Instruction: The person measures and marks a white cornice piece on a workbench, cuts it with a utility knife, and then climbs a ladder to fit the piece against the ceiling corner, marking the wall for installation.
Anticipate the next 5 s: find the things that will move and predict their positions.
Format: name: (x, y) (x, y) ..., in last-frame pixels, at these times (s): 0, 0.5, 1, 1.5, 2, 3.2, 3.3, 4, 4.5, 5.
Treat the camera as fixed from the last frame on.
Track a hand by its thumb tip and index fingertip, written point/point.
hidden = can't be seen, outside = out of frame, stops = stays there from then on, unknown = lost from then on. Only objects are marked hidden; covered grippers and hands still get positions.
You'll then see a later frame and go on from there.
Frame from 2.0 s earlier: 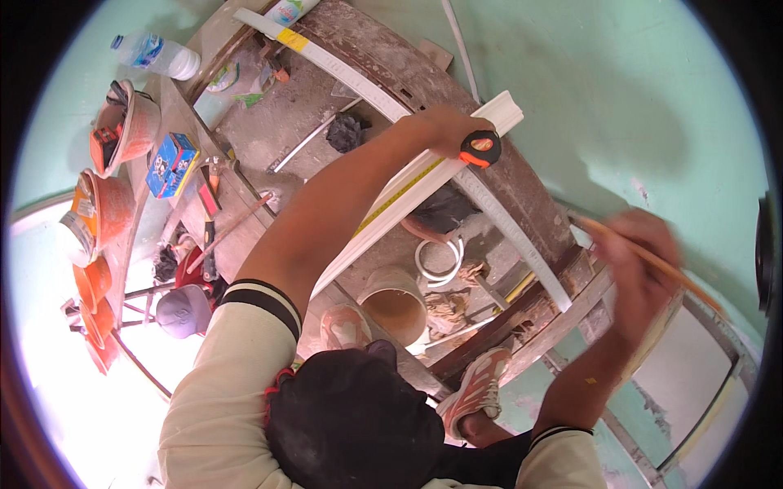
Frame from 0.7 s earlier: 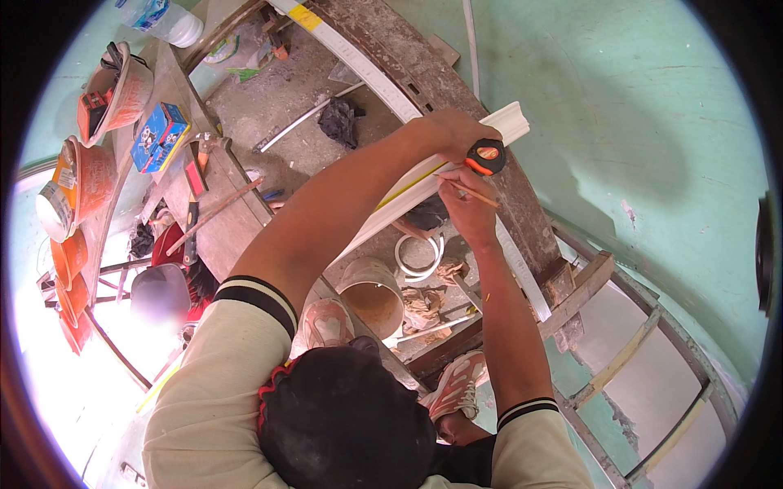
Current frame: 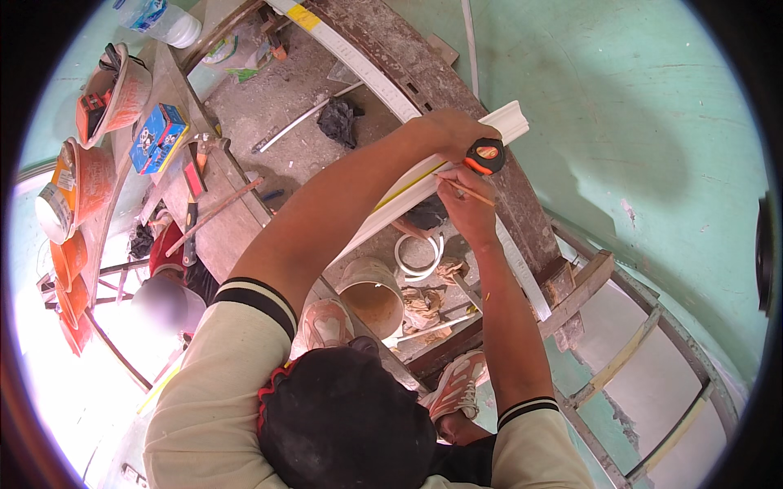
orange and black tape measure: (486, 155) (485, 156) (486, 156) (485, 155) (485, 156) (485, 155) (483, 154) (468, 162) (479, 180) (457, 315)
wooden pencil: (469, 191) (468, 190) (467, 191) (468, 191) (470, 191) (516, 220) (520, 221) hidden hidden hidden
left hand: (462, 165)/(496, 140) (462, 165)/(496, 141) (461, 165)/(496, 141) (460, 163)/(496, 141) (459, 164)/(493, 141) (464, 157)/(492, 144) (463, 159)/(493, 142) (458, 168)/(463, 132) (268, 341)/(274, 333) (190, 389)/(190, 388)
right hand: (440, 181)/(442, 177) (441, 181)/(443, 178) (442, 180)/(444, 177) (442, 180)/(445, 178) (442, 181)/(444, 177) (474, 188)/(472, 179) (480, 186)/(481, 174) (478, 178)/(469, 142) (501, 207)/(475, 157) (492, 268)/(482, 243)

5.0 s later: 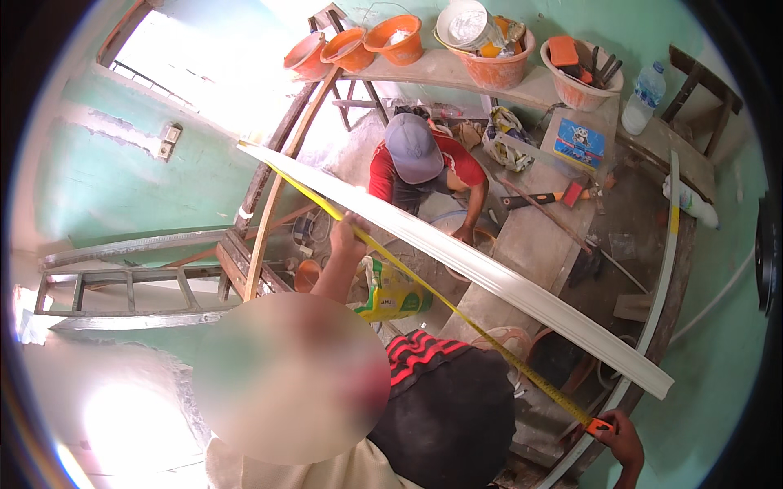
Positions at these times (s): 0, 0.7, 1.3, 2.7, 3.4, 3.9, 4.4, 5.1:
orange and black tape measure: (601, 428) (556, 390) (579, 393) (571, 360) (541, 257) (561, 259) stops
wooden pencil: hidden hidden hidden hidden (525, 273) (582, 288) (641, 407) (589, 401)
try square with red handle: (568, 176) (568, 176) (568, 176) (568, 176) (579, 182) (526, 148) (662, 321) (623, 358)
left hand: (348, 213)/(347, 212) (312, 208)/(310, 204) (305, 208)/(308, 211) (545, 254)/(549, 251) (573, 211)/(567, 180) (529, 159)/(522, 138) (651, 259)/(636, 274) (625, 323)/(618, 322)
right hand: (597, 435)/(602, 421) (547, 397)/(562, 387) (569, 392)/(582, 379) (562, 359)/(576, 350) (527, 265)/(551, 250) (564, 298)/(576, 294) (635, 399)/(654, 398) (582, 399)/(597, 400)

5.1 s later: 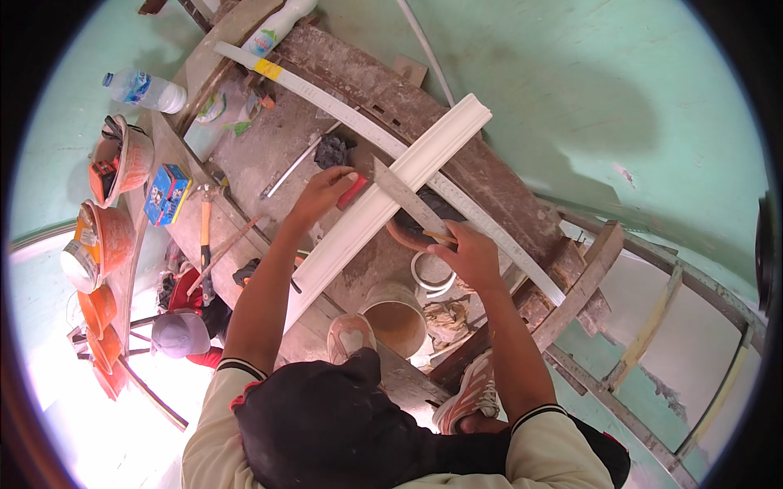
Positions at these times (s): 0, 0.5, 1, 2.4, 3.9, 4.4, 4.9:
wooden pencil: (440, 237) (447, 241) (449, 243) (425, 180) (434, 191) (435, 192) (439, 195)
left hand: (353, 176)/(356, 177) (379, 170)/(366, 181) (386, 187)/(375, 178) stops
right hand: (432, 249)/(445, 223) (442, 249)/(448, 221) (445, 252)/(451, 225) (413, 176)/(409, 172) (423, 189)/(418, 181) (428, 191)/(425, 185) (431, 193)/(428, 188)

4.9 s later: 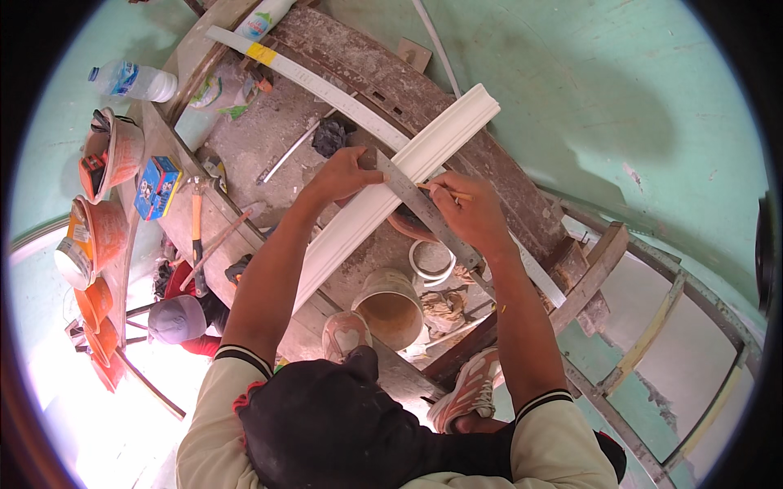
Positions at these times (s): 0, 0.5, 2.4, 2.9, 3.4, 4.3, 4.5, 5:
wooden pencil: (443, 192) (468, 197) hidden hidden hidden hidden hidden hidden
try square with red handle: (401, 186) (400, 184) (179, 233) (167, 235) stops
rusty hacksaw blade: (215, 247) (215, 247) (215, 247) (215, 247) (225, 237) (419, 191) (487, 207) (491, 186)
left hand: (385, 179)/(378, 165) (384, 178)/(375, 165) (179, 234)/(177, 226) (195, 243)/(189, 235) (217, 250)/(211, 240) (363, 206)/(355, 181) (385, 172)/(376, 155) (408, 189)/(407, 171)
right hand: (434, 190)/(431, 185) (452, 190)/(448, 183) unknown

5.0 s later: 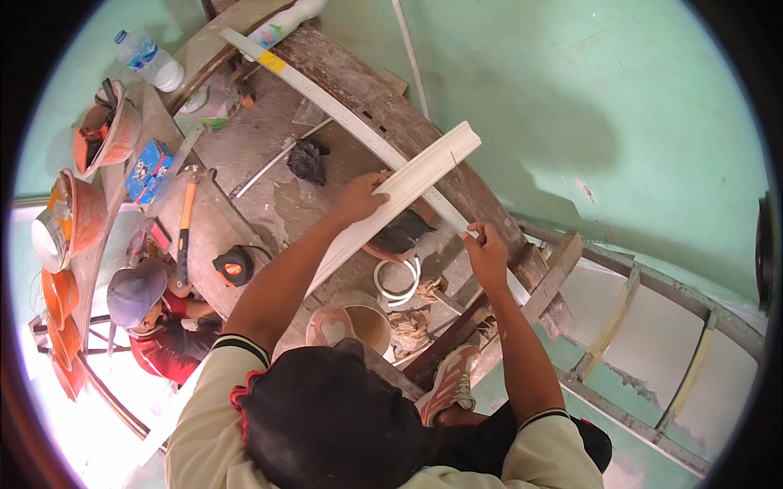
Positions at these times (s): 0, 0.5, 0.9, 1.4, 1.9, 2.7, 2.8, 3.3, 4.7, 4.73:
rusty hacksaw blade: (464, 196) (446, 216) (442, 227) (438, 242) (433, 257) hidden hidden hidden (418, 199) (417, 198)
long white cornice piece: (334, 253) (342, 243) (350, 249) (338, 255) (336, 248) (292, 288) (293, 286) (292, 283) (304, 288) (304, 289)
metal bar with yellow label: (385, 152) (385, 152) (385, 152) (385, 152) (375, 164) (401, 230) (402, 228) (380, 152) (401, 151) (401, 151)
left hand: (392, 198)/(390, 183) (390, 196)/(386, 195) (394, 202)/(383, 202) (358, 171)/(348, 162) (376, 189)/(360, 191) (368, 198)/(354, 190) (375, 198)/(361, 191) (377, 188)/(363, 183) (401, 210)/(379, 184) (402, 213)/(380, 185)
right hand: (466, 236)/(475, 228) (447, 254)/(460, 235) (467, 263)/(476, 250) (501, 289)/(502, 275) (448, 279)/(454, 250) (465, 300)/(465, 276) (473, 300)/(474, 280) (495, 279)/(500, 265) (430, 236)/(428, 228) (429, 236)/(428, 227)

